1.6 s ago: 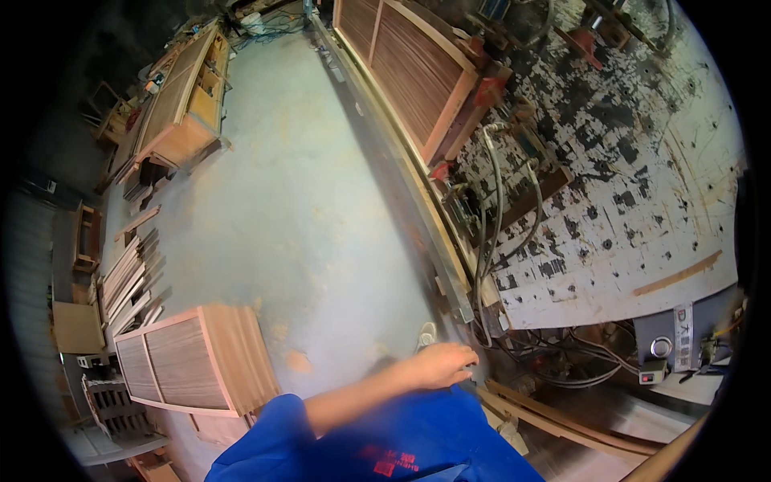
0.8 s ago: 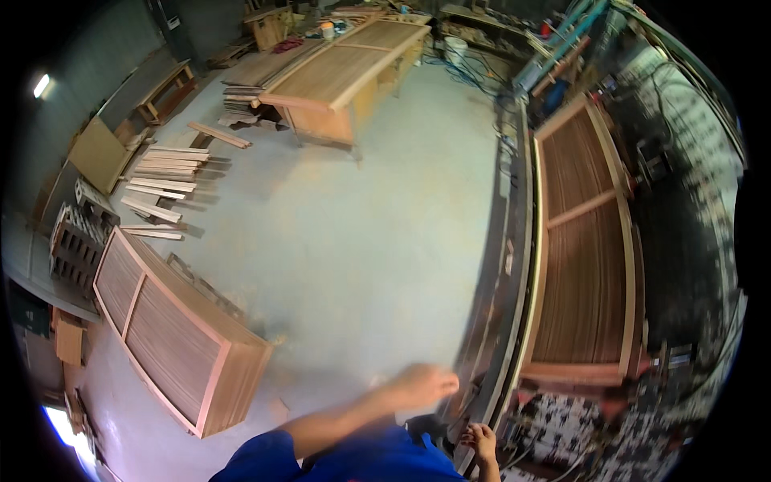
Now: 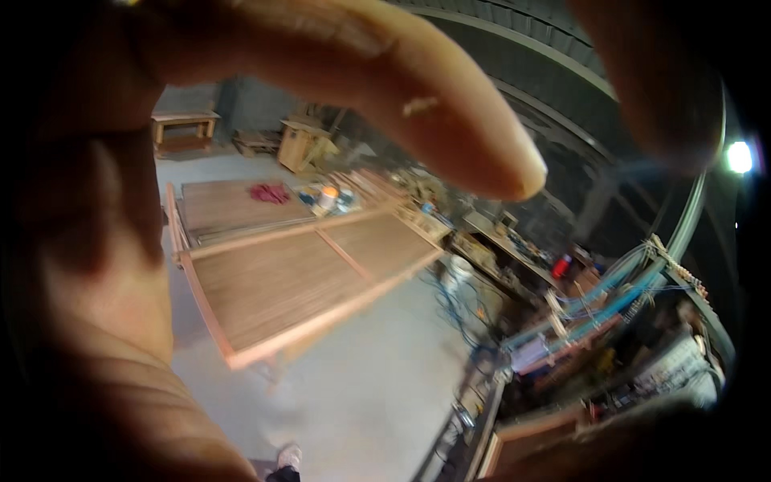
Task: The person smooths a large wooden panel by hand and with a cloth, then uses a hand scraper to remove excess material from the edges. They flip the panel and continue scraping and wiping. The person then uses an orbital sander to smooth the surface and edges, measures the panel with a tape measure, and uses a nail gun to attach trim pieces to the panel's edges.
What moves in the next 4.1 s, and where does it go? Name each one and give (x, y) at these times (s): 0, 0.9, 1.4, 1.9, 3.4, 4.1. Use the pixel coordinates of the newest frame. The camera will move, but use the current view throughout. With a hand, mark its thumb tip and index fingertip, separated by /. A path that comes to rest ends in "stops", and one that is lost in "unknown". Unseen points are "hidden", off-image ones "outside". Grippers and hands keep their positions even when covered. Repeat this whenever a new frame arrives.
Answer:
dark red cloth rag: (269, 193) (269, 193) (269, 216) (298, 219) (404, 236) (433, 212)
metal scraper with wooden handle: hidden hidden hidden hidden (412, 221) (431, 217)
left hand: (238, 268)/(191, 141) (348, 245)/(343, 237) (260, 227)/(250, 215) (280, 225)/(273, 218) (399, 256)/(390, 257) (439, 232)/(433, 233)
right hand: outside (468, 398)/(467, 401) (492, 358)/(493, 362) (461, 264)/(462, 266) (421, 223)/(415, 219) (433, 218)/(429, 216)

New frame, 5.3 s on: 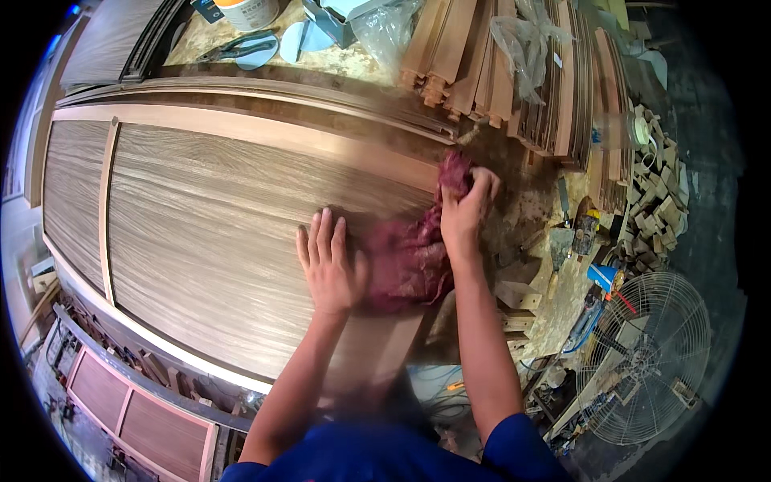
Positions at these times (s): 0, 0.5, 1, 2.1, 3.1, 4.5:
dark red cloth rag: (416, 247) (439, 272) (257, 445) (387, 397) (373, 425) (294, 447)
metal scraper with wooden handle: (559, 253) (559, 253) (570, 227) (432, 373) (357, 386) (302, 439)
left hand: (357, 252)/(339, 217) (386, 296)/(370, 243) (241, 465)/(239, 440) (386, 403)/(378, 400) (383, 431)/(376, 425) (300, 448)/(287, 436)
right hand: (448, 177)/(472, 164) (483, 266)/(501, 248) (554, 239)/(569, 237) (447, 382)/(449, 377) (365, 384)/(376, 372) (313, 438)/(330, 433)

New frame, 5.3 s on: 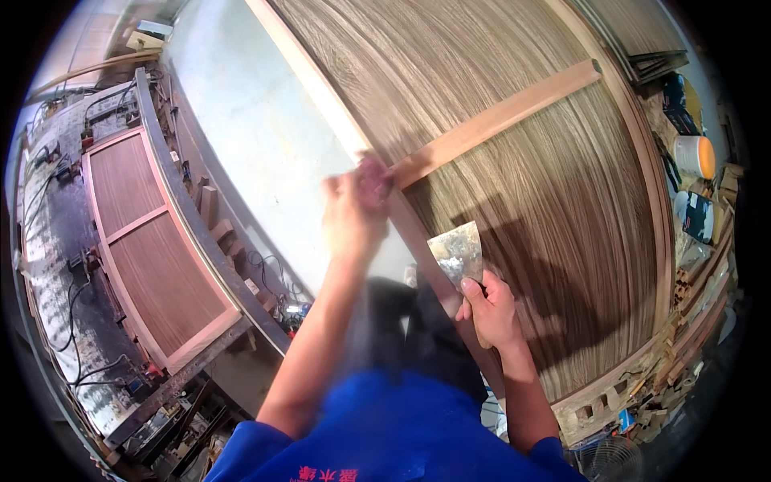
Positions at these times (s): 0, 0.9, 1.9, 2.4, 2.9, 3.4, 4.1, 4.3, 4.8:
dark red cloth rag: (373, 181) (356, 214) (359, 235) (350, 227) (363, 193) (347, 225) (328, 213) (328, 186) (324, 176)
metal scraper with wooden handle: (461, 260) (422, 140) (408, 143) (401, 140) (438, 128) (390, 178) (477, 201) (518, 158) (578, 117)
left hand: (380, 197)/(361, 184) (384, 256)/(382, 239) (363, 233)/(352, 232) (360, 237)/(341, 225) (400, 218)/(402, 199) (363, 234)/(347, 224) (318, 203)/(308, 199) (312, 176)/(303, 171) (320, 172)/(311, 167)
right hand: (465, 281)/(460, 288) (439, 136)/(458, 140) (424, 148)/(442, 155) (415, 138)/(441, 139) (452, 126)/(477, 131) (413, 182)/(435, 190) (465, 234)/(463, 241) (505, 200)/(531, 167) (576, 148)/(577, 125)

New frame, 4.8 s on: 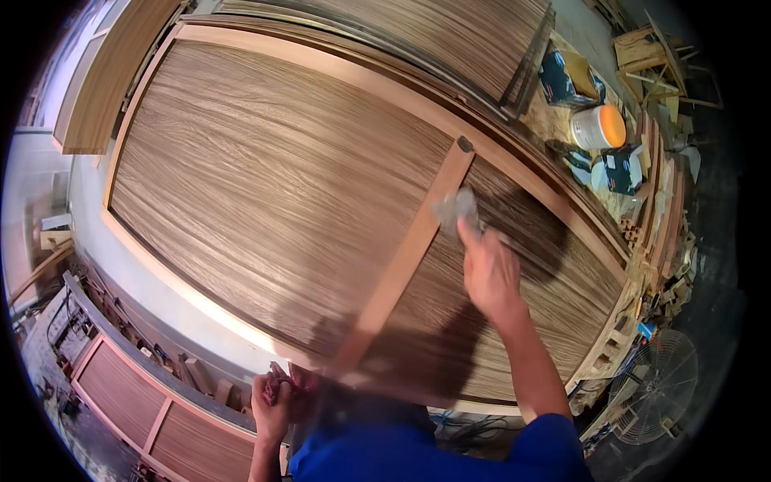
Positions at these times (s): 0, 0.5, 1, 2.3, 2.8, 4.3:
dark red cloth rag: (289, 383) (226, 358) (138, 298) (81, 158) (202, 24) (102, 205)
metal scraper with wooden handle: (460, 214) (216, 272) (117, 207) (135, 184) (167, 158) (137, 163)
left hand: (285, 384)/(276, 381) (216, 362)/(214, 356) (135, 312)/(137, 312) (84, 152)/(84, 146) (199, 30)/(190, 28) (90, 208)/(98, 206)
right hand: (469, 252)/(462, 223) (225, 287)/(234, 302) (127, 223)/(118, 206) (138, 213)/(136, 186) (157, 186)/(166, 158) (127, 188)/(133, 197)

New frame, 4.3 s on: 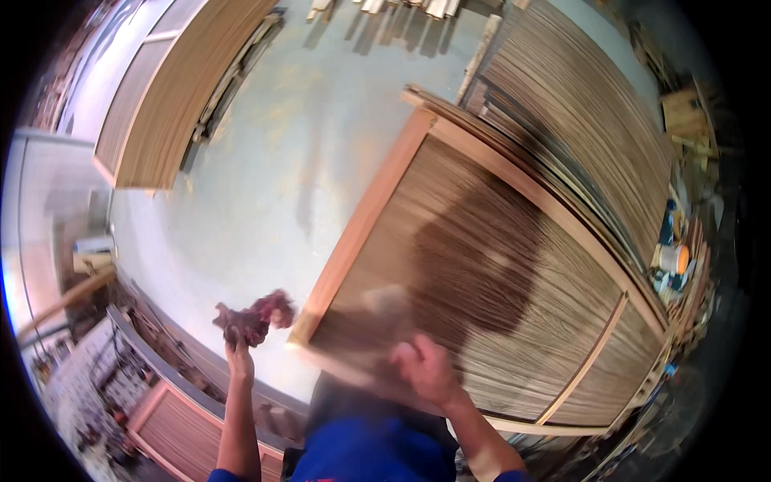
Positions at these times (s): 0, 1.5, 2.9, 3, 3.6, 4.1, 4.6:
dark red cloth rag: (253, 318) outside (426, 478) (423, 477) outside (433, 480) outside
metal scraper with wooden handle: (390, 313) outside (384, 476) (379, 476) outside (366, 474) outside
left hand: (236, 326)/(239, 315) outside outside/(432, 478) (428, 481)/(430, 477) outside outside/(439, 481) outside
right hand: (400, 352)/(403, 358) outside (379, 474)/(379, 473) (375, 474)/(374, 473) outside (376, 474)/(372, 472) outside

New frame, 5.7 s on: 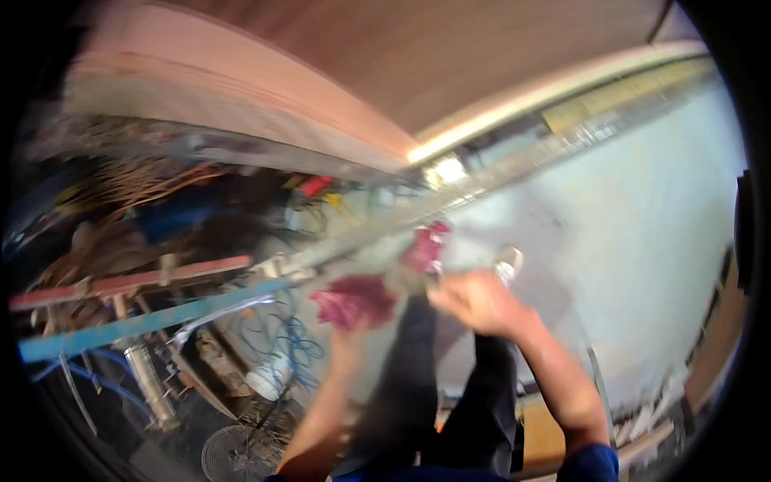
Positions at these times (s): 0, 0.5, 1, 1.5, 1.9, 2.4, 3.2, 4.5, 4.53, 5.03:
dark red cloth rag: (367, 293) (367, 308) (357, 303) (346, 287) (471, 324) (626, 207) (692, 167) (676, 151) (680, 143) (689, 123)
metal scraper with wooden handle: (413, 282) (279, 36) (243, 41) (398, 316) (485, 351) (692, 165) (679, 69) (693, 106) (693, 109) hidden
left hand: (365, 319)/(361, 305) (349, 334)/(345, 319) (338, 331)/(333, 312) (347, 314)/(344, 302) (448, 352)/(447, 324) (627, 243)/(614, 212) (703, 179)/(687, 167) (687, 163)/(677, 160) (692, 156)/(682, 152) (689, 132)/(683, 116)
right hand: (437, 287)/(451, 290) (294, 77)/(307, 118) (243, 76)/(265, 97) (424, 328)/(435, 327) (504, 377)/(502, 373) (694, 173)/(686, 173) (689, 83)/(684, 87) (699, 108)/(692, 110) (706, 124)/(699, 126) unknown

